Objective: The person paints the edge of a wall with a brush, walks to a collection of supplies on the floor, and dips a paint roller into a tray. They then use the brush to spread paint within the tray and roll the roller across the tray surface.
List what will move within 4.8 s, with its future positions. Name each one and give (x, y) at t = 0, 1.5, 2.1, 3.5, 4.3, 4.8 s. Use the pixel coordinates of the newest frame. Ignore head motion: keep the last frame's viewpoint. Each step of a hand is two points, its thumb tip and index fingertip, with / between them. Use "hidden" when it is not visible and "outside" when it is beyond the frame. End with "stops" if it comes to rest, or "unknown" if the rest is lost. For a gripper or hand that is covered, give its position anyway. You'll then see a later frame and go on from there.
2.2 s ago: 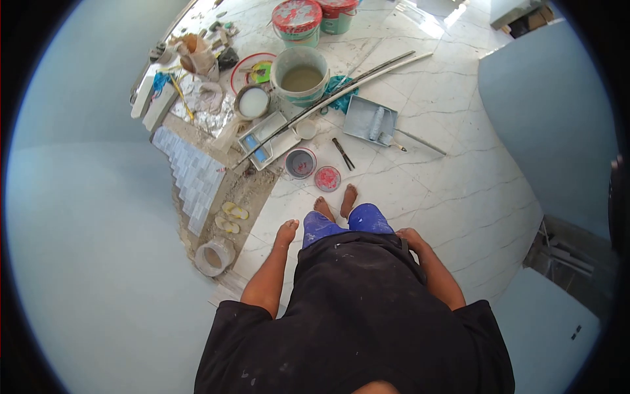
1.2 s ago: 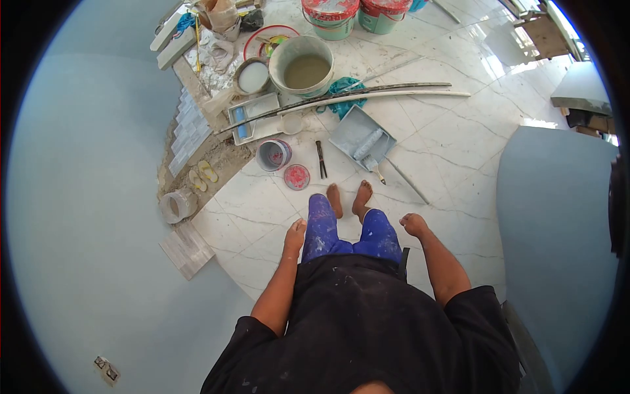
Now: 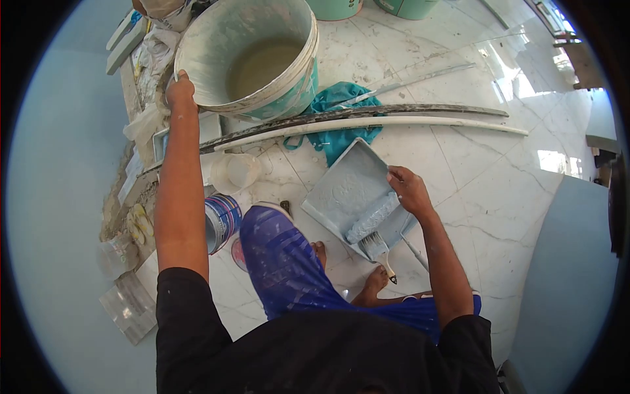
large green and white bucket: (251, 59) (290, 84) (272, 81) (260, 122) stops
paint brush with cream handle: (379, 254) (379, 254) (379, 254) (379, 254) (388, 250) (369, 222)
left hand: (182, 67)/(184, 79) (212, 103)/(198, 93) (199, 86)/(191, 81) (350, 338)/(370, 311) (373, 332)/(390, 311) (377, 333)/(391, 315)
right hand: (389, 178)/(391, 170) (281, 97)/(285, 104) (277, 88)/(293, 100) (388, 244)/(384, 240) (404, 266)/(407, 254) (392, 242)/(395, 227)

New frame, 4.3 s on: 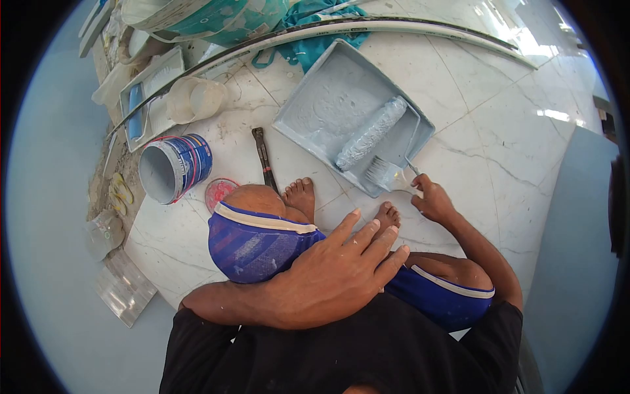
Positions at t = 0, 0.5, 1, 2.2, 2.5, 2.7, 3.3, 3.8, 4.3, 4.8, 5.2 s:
paint brush with cream handle: (392, 178) (359, 125) (190, 99) (365, 104) (363, 100) (356, 101) (351, 90) (347, 87) (336, 89) (339, 69) (338, 82)
left hand: (379, 288)/(404, 247) (386, 288)/(407, 256) (378, 289)/(392, 257) (376, 303)/(402, 271) (381, 302)/(406, 270) (381, 300)/(406, 267) (381, 298)/(406, 267) (377, 299)/(403, 267) (380, 297)/(404, 267) stops
right hand: (414, 198)/(417, 182) (395, 147)/(397, 126) (202, 109)/(209, 91) (382, 118)/(388, 115) (378, 114)/(383, 114) (373, 111)/(379, 109) (362, 99)/(366, 98) (365, 92)/(369, 91) (356, 88)/(359, 88) (357, 73)/(359, 75) (357, 73)/(359, 77)

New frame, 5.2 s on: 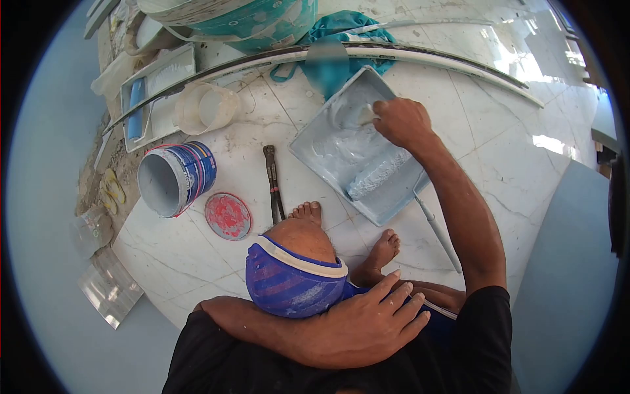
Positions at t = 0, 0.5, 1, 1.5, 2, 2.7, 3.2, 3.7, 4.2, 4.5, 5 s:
paint brush with cream handle: (364, 114) (366, 99) (364, 113) (345, 124) (339, 125) (334, 137) (360, 149) (395, 165) (397, 168) (385, 180) (401, 152)
left hand: (402, 336)/(425, 311) (402, 337)/(426, 315) (399, 339)/(424, 316) (400, 337)/(425, 313) (400, 341)/(425, 315) (398, 342)/(422, 318) (397, 348)/(420, 322) (395, 346)/(419, 322) unknown
right hand: (387, 110)/(387, 112) (385, 111)/(385, 113) (379, 118)/(379, 120) (369, 122)/(368, 122) (364, 126)/(364, 125) (351, 138)/(352, 139) (378, 149)/(379, 151) (411, 179)/(412, 172) (415, 178)/(421, 177) (405, 187)/(411, 188) (415, 163)/(418, 163)

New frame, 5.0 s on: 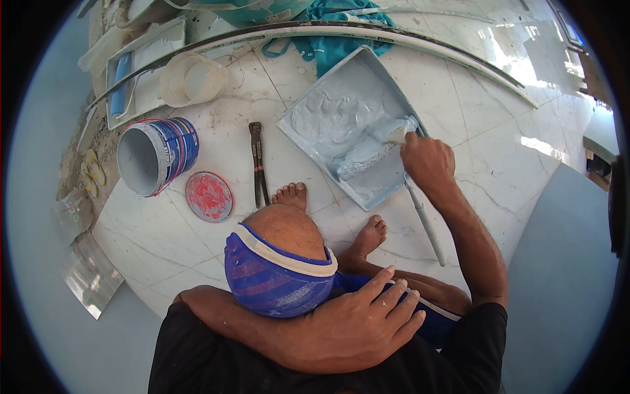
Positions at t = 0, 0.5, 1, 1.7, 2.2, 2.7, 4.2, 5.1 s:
paint brush with cream handle: (396, 134) (364, 137) (339, 113) (327, 116) (342, 128) (336, 100) (317, 119) (341, 120)
right hand: (410, 146)/(413, 146) (383, 143)/(387, 141) (356, 127)/(361, 125) (345, 129)/(349, 126) (356, 132)/(358, 133) (350, 116)/(353, 115) (336, 130)/(340, 129) (361, 129)/(362, 128)

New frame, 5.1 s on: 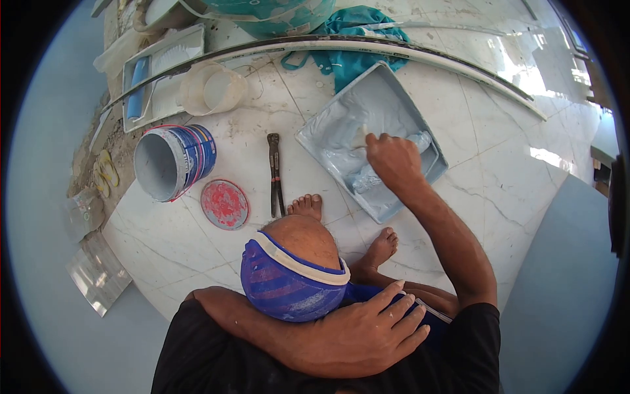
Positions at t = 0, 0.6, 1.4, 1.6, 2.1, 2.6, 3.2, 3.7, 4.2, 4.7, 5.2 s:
paint brush with cream handle: (358, 135) (371, 120) (385, 93) (394, 113) (377, 95) (372, 103) (373, 106) (352, 117) (340, 129) (343, 130) (347, 124)
left hand: (398, 351)/(425, 327) (400, 351)/(426, 328) (401, 348)/(426, 325) (400, 349)/(426, 327) (400, 352)/(426, 329) (402, 357)/(429, 331) (404, 365)/(437, 328) (401, 367)/(435, 333) (397, 374)/(430, 339) stops
right hand: (378, 145)/(378, 144) (391, 130)/(392, 131) (400, 106)/(401, 108) (410, 122)/(410, 124) (396, 104)/(397, 105) (393, 110)/(394, 110) (390, 111)/(394, 110) (367, 126)/(374, 124) (355, 140)/(362, 137) (361, 138)/(365, 136) (362, 135)/(366, 132)

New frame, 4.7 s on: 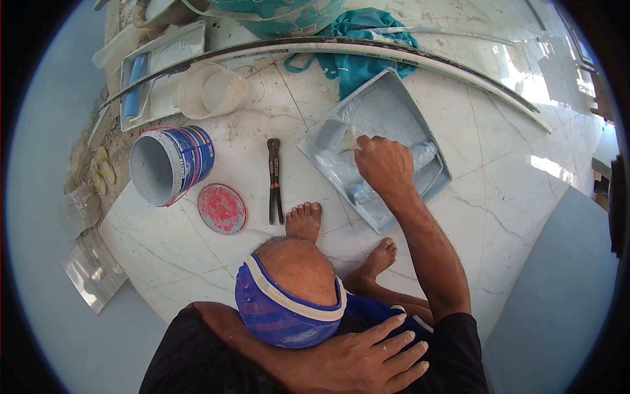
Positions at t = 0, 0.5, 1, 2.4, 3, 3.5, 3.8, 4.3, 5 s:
paint brush with cream handle: (348, 140) (352, 134) (358, 129) (342, 129) (329, 140) (335, 136) (336, 140) (321, 143) (344, 131)
right hand: (366, 149)/(370, 147) (366, 146)/(371, 143) (368, 143)/(372, 139) (350, 150)/(353, 148) (347, 154)/(349, 155) (346, 153)/(348, 153) (349, 156)/(352, 157) (342, 150)/(344, 154) (362, 146)/(362, 147)

